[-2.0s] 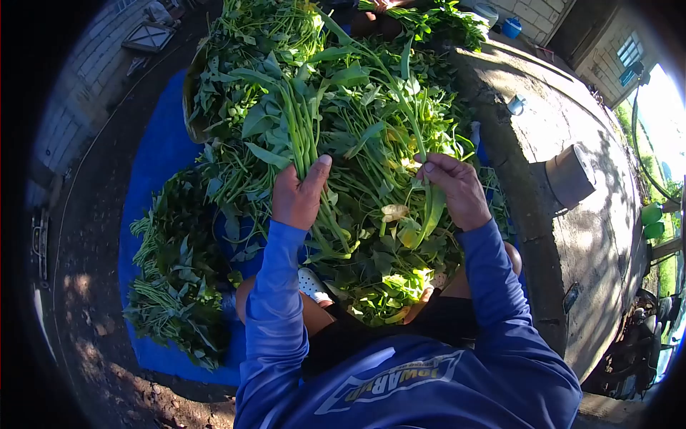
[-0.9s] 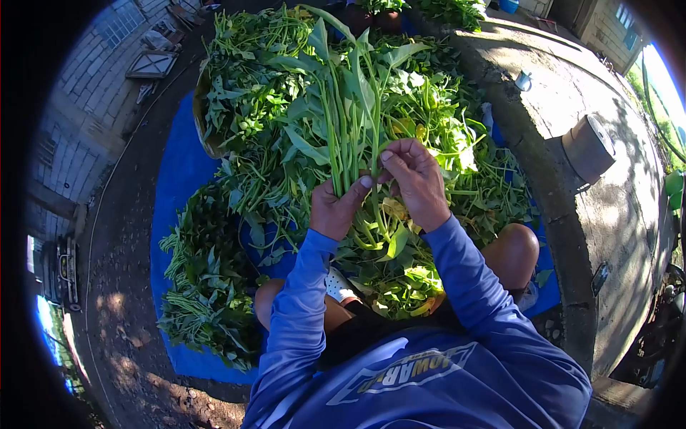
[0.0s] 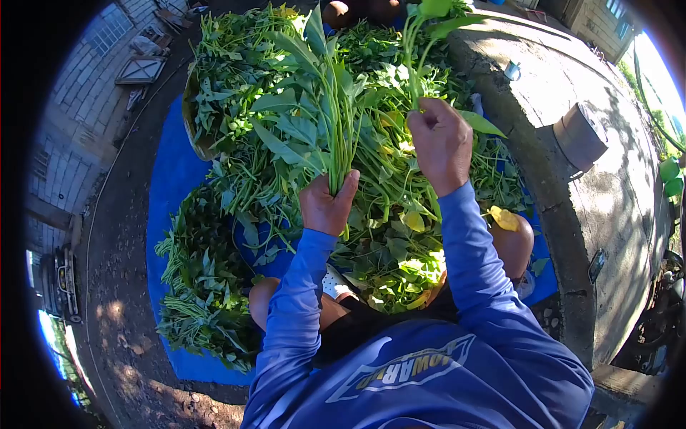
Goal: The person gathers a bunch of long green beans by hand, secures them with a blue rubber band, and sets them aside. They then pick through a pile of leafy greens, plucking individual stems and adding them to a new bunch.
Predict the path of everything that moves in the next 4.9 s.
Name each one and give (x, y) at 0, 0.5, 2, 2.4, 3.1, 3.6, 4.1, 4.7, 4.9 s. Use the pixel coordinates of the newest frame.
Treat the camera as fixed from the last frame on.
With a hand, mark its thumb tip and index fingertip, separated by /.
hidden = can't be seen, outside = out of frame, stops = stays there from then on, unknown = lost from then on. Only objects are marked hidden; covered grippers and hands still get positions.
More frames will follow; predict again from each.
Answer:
bunch of leafy green stems: (337, 139) (340, 170) (294, 170) (263, 163) (247, 166) (256, 160) (300, 158) (305, 155) (307, 159)
water spinach stem with long leaves: (416, 102) (349, 165) hidden hidden hidden hidden hidden hidden hidden
leafy water spinach stem: hidden hidden hidden hidden (371, 121) (375, 111) (313, 161) hidden hidden
left hand: (354, 175)/(347, 178) (361, 176)/(361, 178) (303, 153)/(309, 167) (273, 150)/(275, 160) (262, 156)/(267, 166) (277, 158)/(281, 165) (319, 165)/(326, 164) (306, 167)/(318, 180) (302, 168)/(316, 181)
right hand: (412, 117)/(419, 106) (350, 147)/(344, 147) (379, 228)/(377, 233) (382, 283)/(385, 275) (366, 118)/(368, 115) (375, 121)/(377, 110) (332, 196)/(331, 181) (386, 139)/(382, 132) (394, 160)/(387, 155)

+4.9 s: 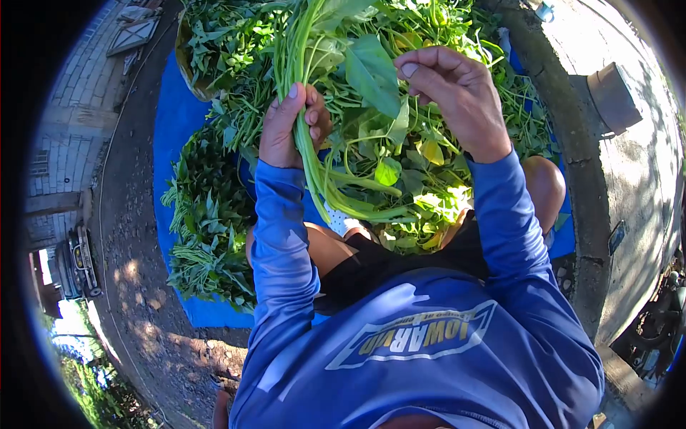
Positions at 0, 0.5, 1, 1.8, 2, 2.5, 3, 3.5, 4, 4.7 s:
bunch of leafy green stems: (296, 75) (289, 97) (294, 90) (259, 91) (258, 95) (283, 96) (271, 97) (273, 96) (250, 114) (235, 105)
left hand: (291, 86)/(310, 101) (287, 73)/(295, 82) (311, 77)/(312, 85) (256, 77)/(272, 85) (240, 81)/(258, 86) (272, 74)/(287, 82) (245, 78)/(251, 88) (246, 81)/(256, 89) (213, 93)/(223, 100) (230, 82)/(240, 88)
right hand: (409, 71)/(400, 67) (383, 180)/(379, 158) (378, 182)/(382, 181) (382, 243)/(382, 230) (398, 214)/(402, 197) (362, 202)/(361, 180) (375, 221)/(381, 211) (332, 142)/(325, 113) (371, 195)/(375, 192) (384, 45)/(389, 38)

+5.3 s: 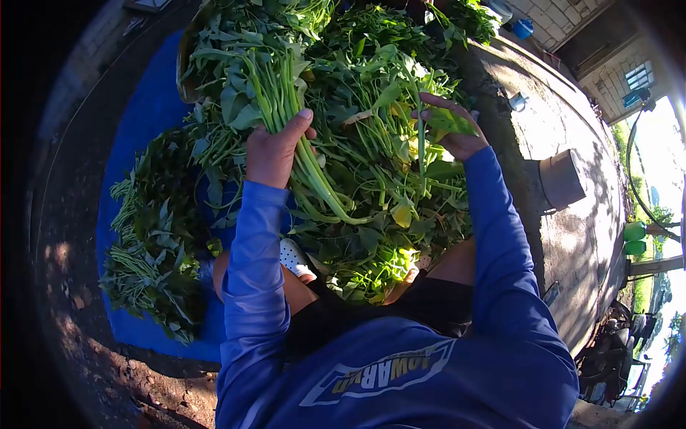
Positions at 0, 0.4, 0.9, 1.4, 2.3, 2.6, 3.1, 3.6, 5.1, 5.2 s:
bunch of leafy green stems: (281, 113) (307, 102) (303, 115) (293, 116) (294, 126) (295, 121) (304, 119) (270, 122) (308, 134) (293, 126)
water spinach stem with a yellow leaf: (420, 120) (357, 95) (339, 147) (352, 152) hidden hidden hidden hidden hidden hidden
left hand: (307, 111)/(303, 117) (346, 121)/(340, 118) (330, 113)/(325, 112) (314, 107)/(313, 105) (315, 109)/(312, 110) (313, 106)/(307, 107) (322, 108)/(313, 101) (280, 99)/(277, 99) (314, 108)/(317, 118) (307, 109)/(307, 116)
right hand: (431, 115)/(421, 96) (376, 154)/(371, 121) (363, 186)/(364, 162) (470, 146)/(450, 142) (393, 220)/(379, 219) (388, 210)/(377, 221) (413, 193)/(407, 196) (402, 222)/(407, 209) (389, 219)/(388, 206) (401, 232)/(403, 220)

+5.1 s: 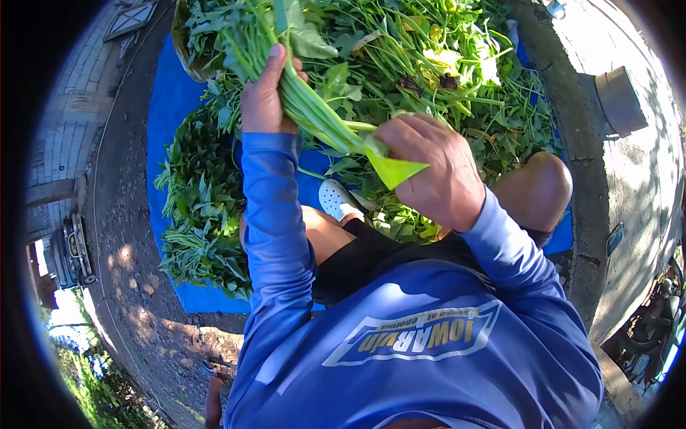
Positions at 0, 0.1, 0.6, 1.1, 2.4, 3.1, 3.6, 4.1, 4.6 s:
bunch of leafy green stems: (281, 75) (262, 73) (312, 45) (306, 42) (428, 74) (325, 64) (322, 61) (285, 73) (302, 73)
leafy water spinach stem: hidden hidden hidden hidden hidden hidden hidden (420, 53) outside
left hand: (274, 48)/(287, 55) (268, 51)/(277, 58) (340, 64)/(338, 61) (336, 66)/(335, 71) (424, 139)/(417, 133) (353, 70)/(341, 78) (339, 64)/(338, 77) (309, 69)/(308, 89) (324, 69)/(324, 86)
right hand: (388, 146)/(383, 131) (411, 160)/(412, 145) (363, 34)/(358, 46) (427, 59)/(415, 57) (419, 96)/(397, 87) (311, 18)/(275, 11) (355, 99)/(367, 75) (424, 59)/(427, 61) (456, 6)/(453, 11)

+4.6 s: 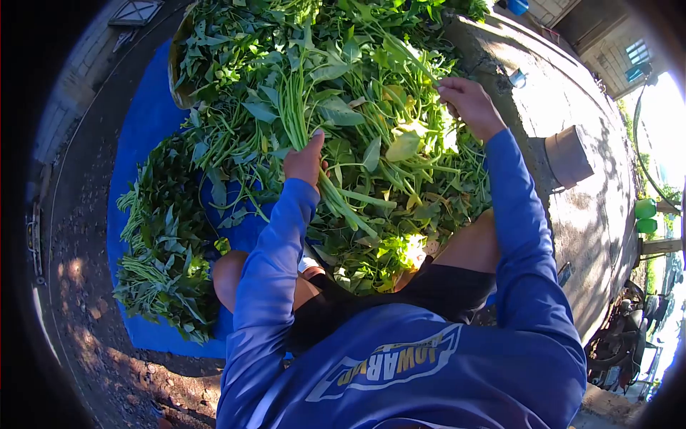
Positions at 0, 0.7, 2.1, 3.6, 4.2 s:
bunch of leafy green stems: (298, 129) (293, 128) (279, 148) (243, 123) (269, 112)
leafy water spinach stem: (429, 73) (422, 104) hidden hidden hidden
leafy water spinach stem: hidden hidden hidden (407, 115) (417, 35)
left hand: (320, 130)/(314, 145) (316, 137)/(310, 149) (284, 122)/(283, 142) (266, 118)/(263, 129) (301, 127)/(295, 139)
right hand: (440, 89)/(435, 92) (431, 133)/(433, 123) (348, 222)/(323, 198) (411, 110)/(404, 103) (422, 61)/(423, 50)

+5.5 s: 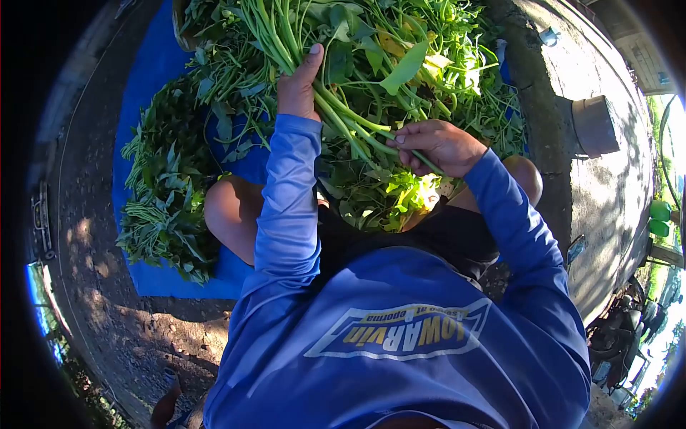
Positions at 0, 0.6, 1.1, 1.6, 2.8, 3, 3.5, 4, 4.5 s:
bunch of leafy green stems: (297, 64) (269, 33) (274, 42) (286, 42) (334, 85) (333, 83) (332, 76) (325, 74) (320, 68)
curved water spinach stem: hidden hidden (424, 46) (437, 37) (358, 83) (353, 90) hidden hidden hidden
left hand: (318, 47)/(319, 49) (282, 21)/(295, 33) (298, 39)/(302, 46) (310, 50)/(314, 53) (354, 86)/(356, 94) (358, 95)/(356, 100) (361, 93)/(353, 92) (343, 79)/(343, 80) (340, 63)/(338, 65)
right hand: (400, 140)/(391, 147) (384, 205)/(386, 196) (420, 51)/(427, 50) (435, 29)/(428, 24) (362, 110)/(374, 77) (359, 123)/(360, 91) (337, 55)/(345, 56) (381, 24)/(383, 24) (396, 137)/(396, 124)

